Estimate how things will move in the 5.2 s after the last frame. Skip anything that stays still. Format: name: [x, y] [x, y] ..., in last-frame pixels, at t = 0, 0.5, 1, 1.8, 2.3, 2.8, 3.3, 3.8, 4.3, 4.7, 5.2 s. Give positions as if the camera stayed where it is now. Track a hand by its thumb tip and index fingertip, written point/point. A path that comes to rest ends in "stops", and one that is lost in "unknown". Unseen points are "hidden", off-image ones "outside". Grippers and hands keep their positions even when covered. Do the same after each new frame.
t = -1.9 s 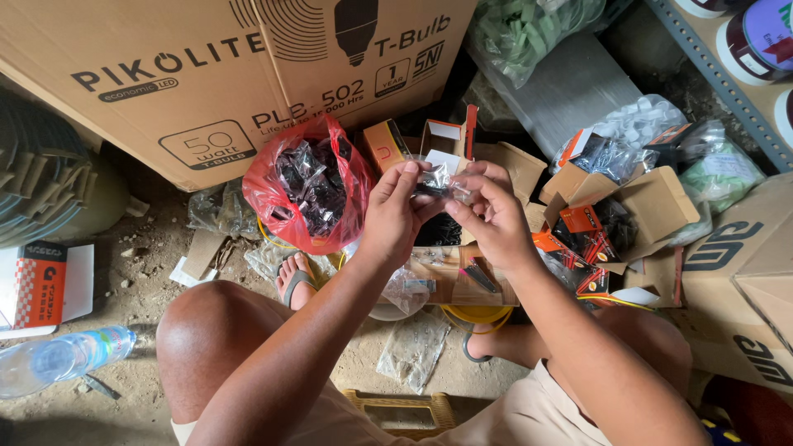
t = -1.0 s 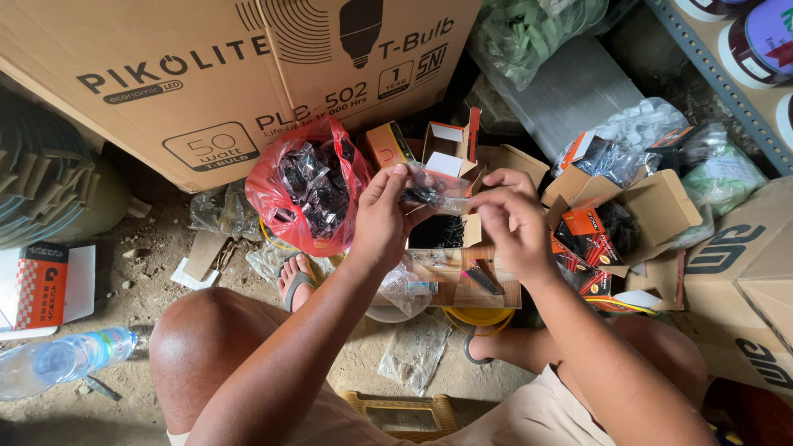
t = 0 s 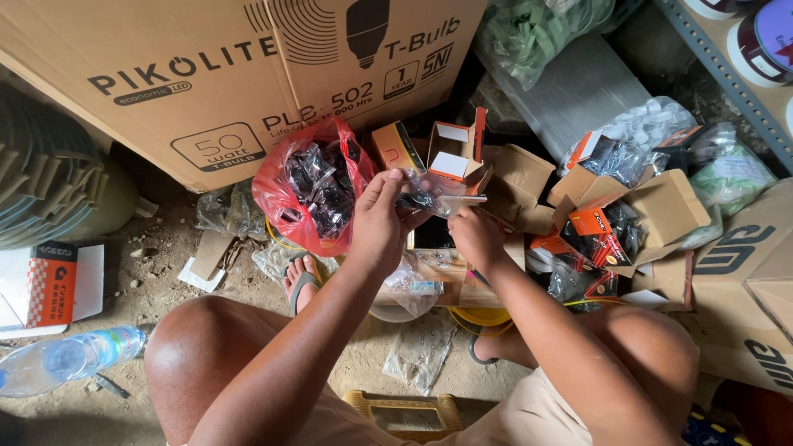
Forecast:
small clear plastic bag of black screws: [429, 193] [424, 189] [427, 182] [431, 160] [453, 152] [459, 158] [458, 160] [460, 165] [455, 153] [456, 154] [445, 152]
black screw: hidden hidden [519, 186] [486, 168] hidden hidden hidden hidden hidden hidden hidden
left hand: [398, 170]/[410, 175] [391, 167]/[404, 169] [396, 159]/[412, 161] [390, 143]/[405, 143] [414, 141]/[430, 135] [425, 146]/[440, 141] [447, 151]/[449, 144] [445, 152]/[448, 146] [434, 144]/[436, 138] [434, 144]/[436, 137] [422, 140]/[425, 135]
right hand: [452, 223]/[453, 223] [469, 220]/[455, 204] [520, 196]/[523, 165] [502, 162]/[504, 150] [496, 144]/[503, 138] [484, 153]/[494, 152] [476, 160]/[486, 161] [486, 167]/[478, 166] [451, 210]/[450, 208] [437, 231]/[439, 230] [441, 213]/[440, 210]

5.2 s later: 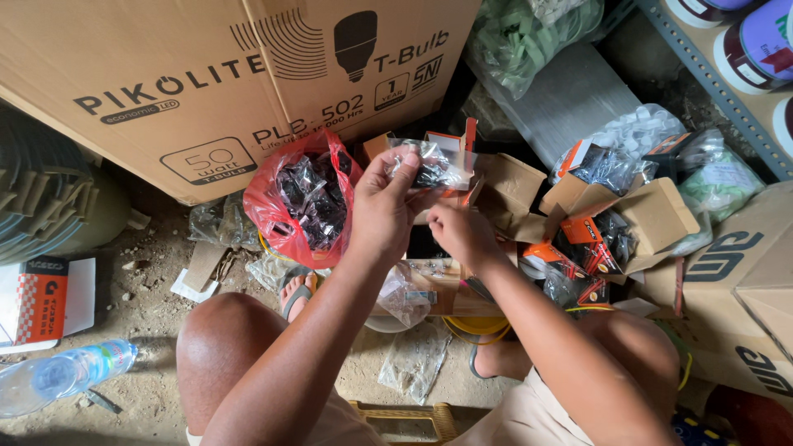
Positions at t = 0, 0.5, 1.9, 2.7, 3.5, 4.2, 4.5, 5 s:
small clear plastic bag of black screws: [434, 167] [439, 169] [450, 183] [445, 174] [438, 165] [457, 178] stops
left hand: [410, 157]/[413, 151] [412, 157]/[415, 153] [434, 169]/[435, 160] [423, 161]/[427, 154] [413, 156]/[415, 151] [436, 169]/[437, 164] stops
right hand: [433, 224]/[432, 221] [493, 178]/[494, 165] [470, 182]/[462, 180] [442, 232]/[439, 238] [484, 196]/[477, 187] [488, 179]/[492, 176] [481, 177]/[484, 174] [486, 171]/[487, 170]

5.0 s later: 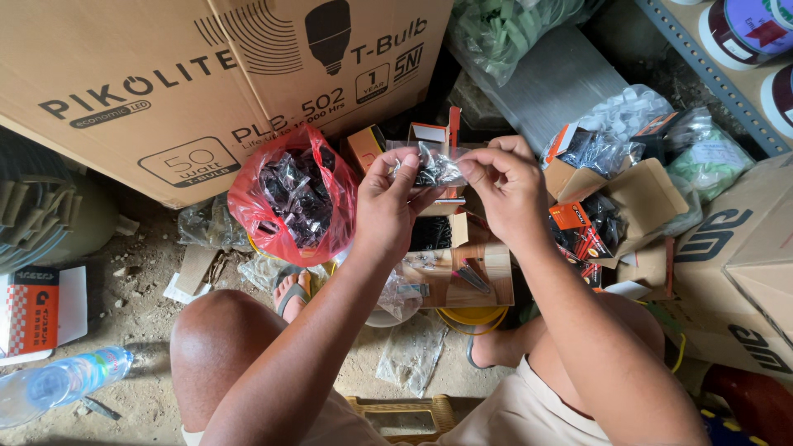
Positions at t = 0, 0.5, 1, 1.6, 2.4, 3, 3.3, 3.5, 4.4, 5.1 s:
left hand: [410, 157]/[413, 152] [412, 160]/[416, 156] [417, 158]/[421, 152] [420, 159]/[422, 154] [416, 158]/[420, 156] [401, 150]/[407, 147] [399, 149]/[407, 146] [399, 146]/[407, 143] [417, 158]/[427, 149] [420, 156]/[432, 153]
right hand: [463, 158]/[465, 157] [472, 154]/[467, 153] [463, 160]/[466, 158] [455, 169]/[456, 166] [458, 164]/[465, 164] [429, 212]/[432, 218] [434, 230]/[429, 232] [440, 228]/[436, 230] [469, 184]/[469, 175] [457, 169]/[451, 168]

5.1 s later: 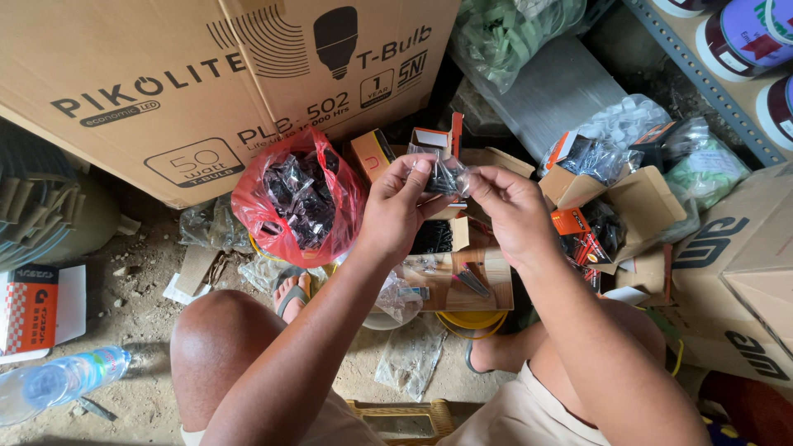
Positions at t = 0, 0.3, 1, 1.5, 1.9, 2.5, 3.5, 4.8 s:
small clear plastic bag of black screws: [444, 176] [444, 179] [441, 171] [437, 171] [440, 173] [428, 164] [442, 172] [444, 175]
left hand: [425, 160]/[437, 156] [431, 166]/[443, 164] [412, 157]/[422, 155] [407, 158]/[418, 154] [411, 158]/[422, 156] [396, 146]/[410, 144] [419, 162]/[429, 157] [427, 162]/[433, 160]
right hand: [462, 172]/[456, 172] [463, 180]/[475, 178] [504, 160]/[493, 156] [424, 233]/[422, 229] [419, 247]/[417, 241] [433, 214]/[430, 208] [466, 177]/[469, 168] [468, 179]/[479, 133]

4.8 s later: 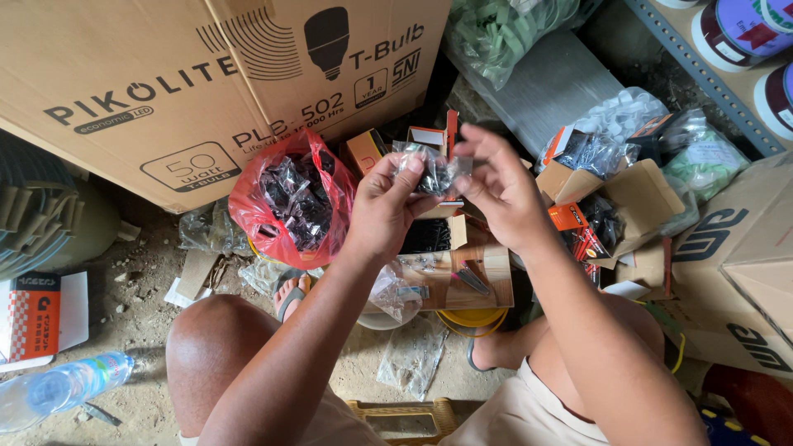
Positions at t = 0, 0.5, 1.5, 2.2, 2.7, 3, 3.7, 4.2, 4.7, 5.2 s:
small clear plastic bag of black screws: [436, 173] [437, 183] [363, 169] [366, 170] [400, 185] [411, 189] [411, 190] [418, 195] [384, 173] [379, 174]
left hand: [418, 161]/[425, 159] [420, 166]/[426, 165] [337, 160]/[341, 155] [340, 160]/[345, 156] [376, 169]/[381, 165] [391, 176]/[396, 170] [394, 176]/[402, 172] [399, 177]/[407, 175] [360, 160]/[368, 162] [355, 162]/[363, 161]
right hand: [460, 176]/[469, 130] [464, 174]/[460, 167] [440, 236]/[434, 230] [433, 214]/[433, 213] [443, 183]/[442, 179] [438, 188]/[436, 180] [430, 184]/[425, 180] [436, 185]/[438, 180] [425, 225]/[426, 233] [423, 256]/[423, 248]

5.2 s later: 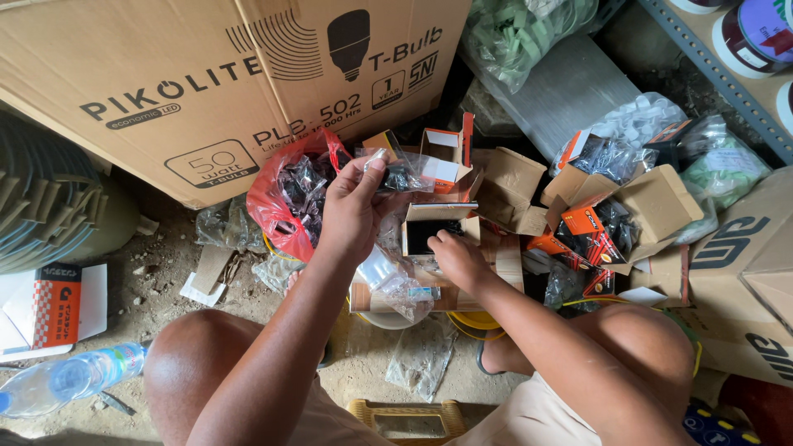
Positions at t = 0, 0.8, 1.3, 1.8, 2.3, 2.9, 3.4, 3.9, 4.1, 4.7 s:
small clear plastic bag of black screws: [399, 173] [401, 174] [413, 175] [421, 177] [428, 183] [434, 189] [443, 196] [441, 198] [441, 196] [416, 184]
black screw: hidden hidden [465, 178] [459, 184] [453, 190] hidden hidden hidden hidden hidden
left hand: [376, 161]/[384, 160] [379, 160]/[385, 160] [386, 162]/[392, 159] [398, 162]/[404, 160] [411, 168]/[416, 164] [418, 174]/[424, 172] [430, 180]/[436, 181] [424, 180]/[431, 178] [421, 178]/[428, 178] [395, 168]/[401, 171]
right hand: [437, 257]/[437, 249] [430, 214]/[431, 205] [469, 182]/[461, 167] [473, 195]/[468, 185] [466, 193]/[463, 186] [458, 192]/[450, 183] [461, 186]/[463, 182] [454, 187]/[453, 182] [459, 189]/[456, 180] [440, 238]/[441, 248]

